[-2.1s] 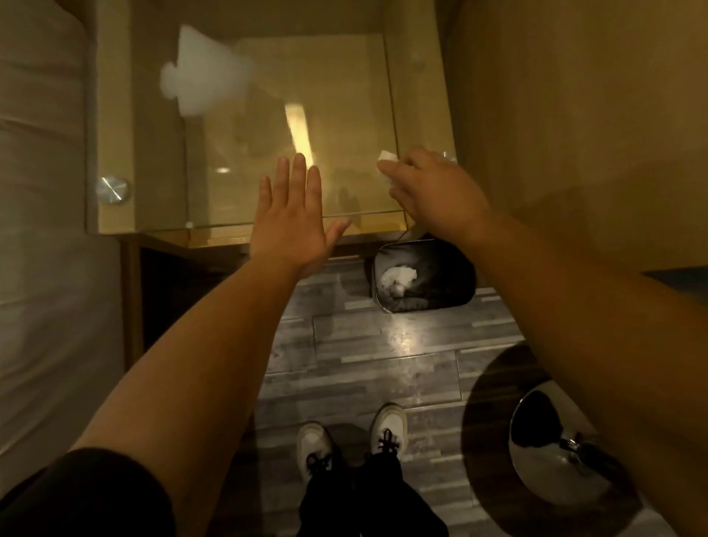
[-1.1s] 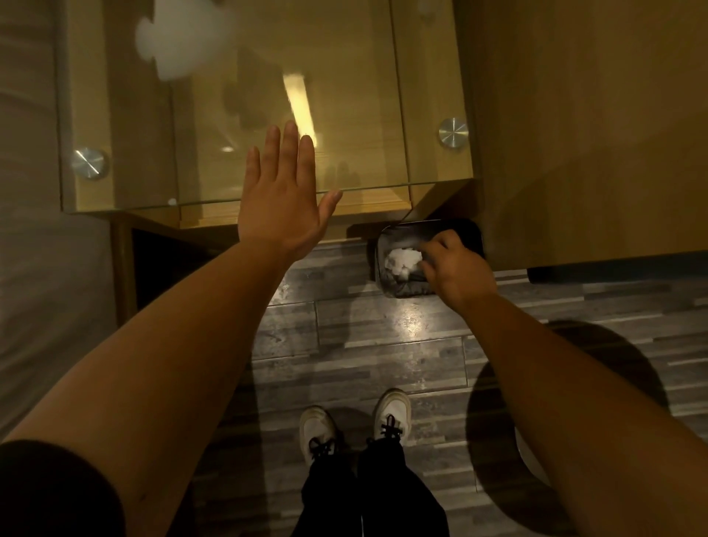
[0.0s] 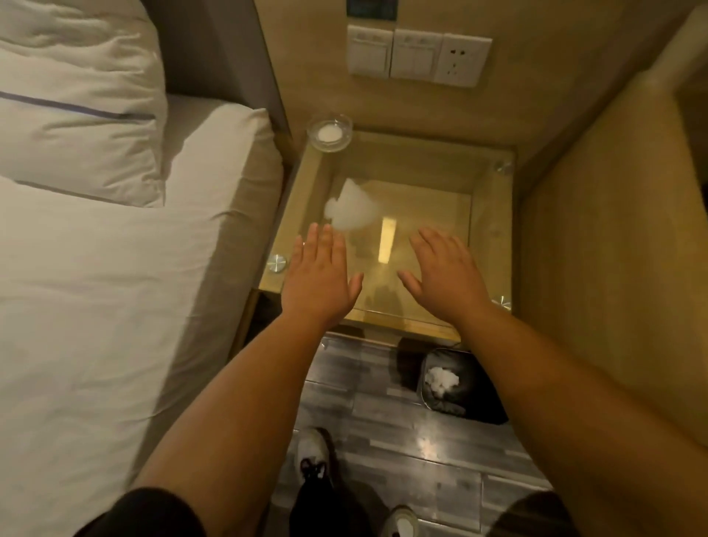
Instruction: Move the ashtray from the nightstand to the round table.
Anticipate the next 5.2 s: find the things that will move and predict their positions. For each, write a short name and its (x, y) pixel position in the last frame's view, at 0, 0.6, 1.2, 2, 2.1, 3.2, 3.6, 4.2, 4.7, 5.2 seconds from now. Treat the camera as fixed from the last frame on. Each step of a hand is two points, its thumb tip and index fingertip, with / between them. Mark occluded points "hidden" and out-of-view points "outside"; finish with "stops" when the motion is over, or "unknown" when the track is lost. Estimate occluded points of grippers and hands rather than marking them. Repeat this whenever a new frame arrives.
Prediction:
round glass ashtray: (330, 133) (330, 133) (330, 133) (364, 103) (385, 91) outside outside outside outside outside
left hand: (360, 269)/(336, 227) (309, 190)/(293, 155) (327, 153)/(306, 118) (363, 128)/(348, 84) (381, 122)/(369, 69) outside outside outside outside outside
right hand: (400, 269)/(413, 231) (334, 190)/(359, 155) (331, 157)/(360, 117) (349, 128)/(380, 86) (366, 116)/(404, 76) outside outside outside outside outside

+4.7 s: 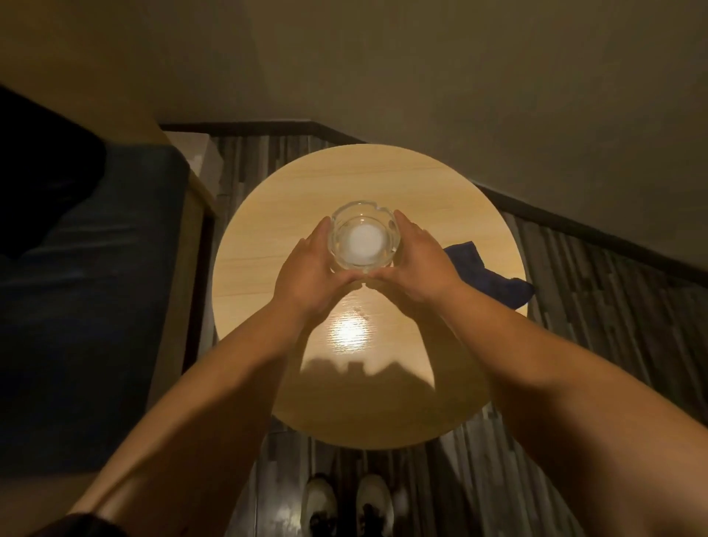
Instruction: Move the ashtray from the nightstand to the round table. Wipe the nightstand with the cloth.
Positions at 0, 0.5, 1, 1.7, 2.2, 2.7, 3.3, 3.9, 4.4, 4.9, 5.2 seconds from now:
dark blue cloth: (487, 278) (487, 278) (487, 278) (447, 270) (446, 279) (477, 302) (448, 285) outside hidden hidden outside
left hand: (369, 274)/(338, 219) (361, 274)/(328, 222) (357, 276)/(325, 218) (338, 292)/(305, 262) (334, 296)/(306, 263) (473, 324)/(479, 279) (436, 299)/(426, 294) outside unknown
right hand: (363, 274)/(383, 214) (357, 277)/(383, 218) (363, 278)/(389, 214) (442, 284)/(452, 251) (451, 298)/(452, 271) (537, 332)/(551, 305) (507, 312)/(514, 285) outside/(8, 373) outside outside outside

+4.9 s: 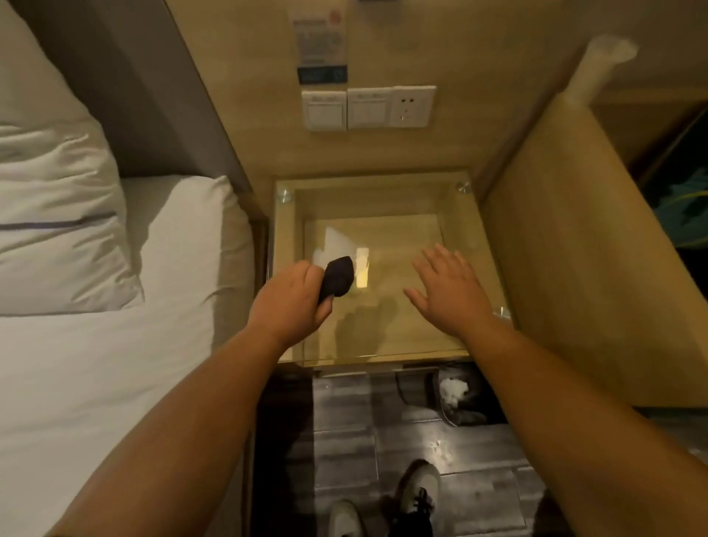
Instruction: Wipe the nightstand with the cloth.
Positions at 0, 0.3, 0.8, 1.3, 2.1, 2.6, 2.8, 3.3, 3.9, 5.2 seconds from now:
dark blue cloth: (335, 278) (321, 254) (304, 243) (306, 170) (305, 213) (313, 316) (322, 365) (341, 332) (337, 172) (341, 318)
left hand: (328, 297)/(317, 286) (318, 270)/(303, 264) (303, 260)/(288, 254) (299, 178)/(297, 162) (299, 228)/(304, 207) (305, 336)/(312, 310) (306, 398)/(321, 364) (329, 331)/(339, 319) (331, 184)/(335, 169) (339, 336)/(343, 313)
right hand: (407, 288)/(415, 256) (383, 265)/(389, 237) (371, 257)/(380, 233) (374, 259)/(383, 239) (375, 259)/(382, 237) (376, 258)/(381, 233) (377, 258)/(387, 235) (386, 262)/(396, 240) (388, 263)/(397, 247) (402, 284)/(405, 261)

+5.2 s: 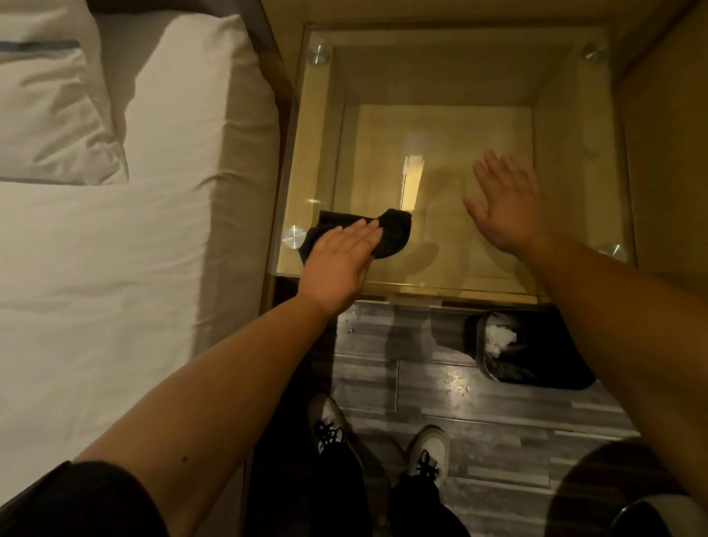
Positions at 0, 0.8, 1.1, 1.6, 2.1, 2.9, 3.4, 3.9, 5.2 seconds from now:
dark blue cloth: (374, 230) (370, 266) (365, 194) (452, 15) (453, 71) (400, 279) (428, 279) outside (457, 258)
left hand: (369, 254)/(378, 224) (355, 279)/(364, 263) (346, 187)/(355, 178) (434, 22)/(441, 7) (438, 89)/(448, 62) (381, 304)/(395, 273) (407, 280)/(419, 254) (441, 10)/outside (442, 283)/(461, 256)
right hand: (468, 194)/(478, 162) (475, 207)/(482, 176) (483, 212)/(487, 178) (483, 219)/(486, 185) (484, 217)/(486, 185) (488, 218)/(491, 185) (510, 218)/(515, 186) (512, 215)/(517, 189) (540, 214)/(541, 190)

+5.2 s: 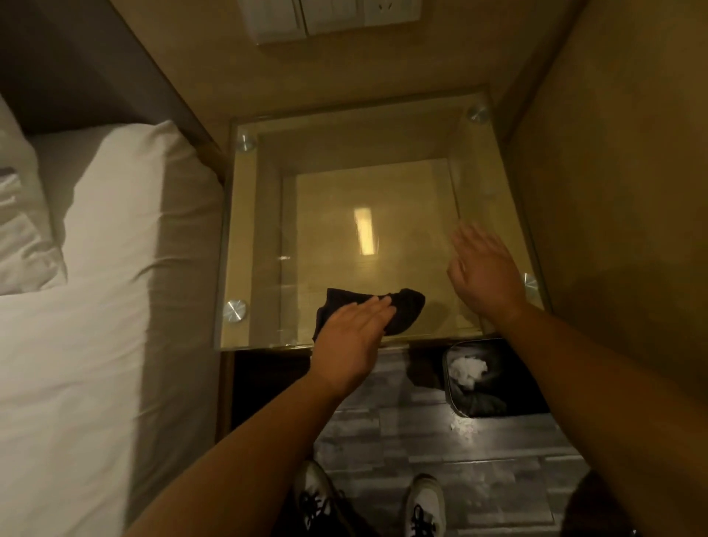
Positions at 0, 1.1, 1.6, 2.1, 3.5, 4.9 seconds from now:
dark blue cloth: (387, 308) (443, 98) (450, 190) (432, 315) (501, 136) (491, 372)
left hand: (377, 334)/(390, 306) (432, 106)/(436, 89) (437, 207)/(447, 187) (416, 341)/(431, 314) (489, 136)/(499, 117) (448, 383)/(490, 362)
right hand: (451, 258)/(453, 235) (483, 265)/(489, 246) (484, 271)/(493, 244) (490, 266)/(492, 237) (490, 281)/(495, 255) (586, 344)/(592, 299)

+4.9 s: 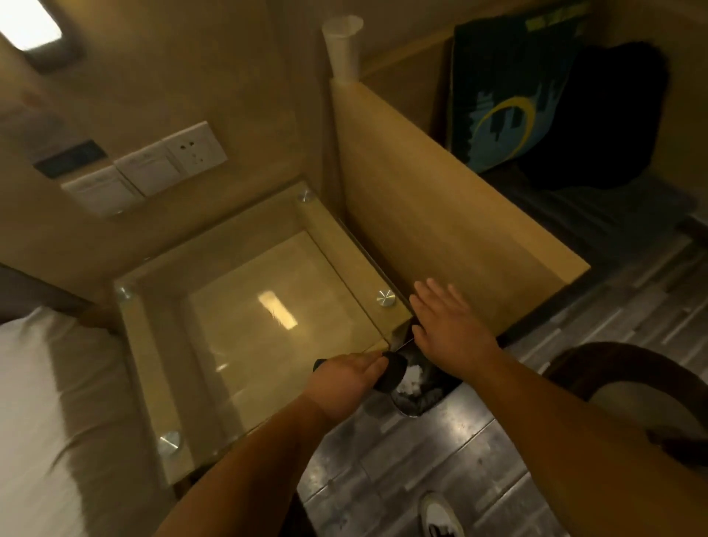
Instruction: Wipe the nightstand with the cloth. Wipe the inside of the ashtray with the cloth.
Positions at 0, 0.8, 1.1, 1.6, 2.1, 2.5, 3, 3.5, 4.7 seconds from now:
dark blue cloth: (386, 371) outside outside outside outside outside outside outside outside
left hand: (363, 397)/(382, 364) (682, 421)/outside outside outside outside outside outside outside outside
right hand: (414, 321)/(411, 290) outside outside outside outside outside outside outside outside

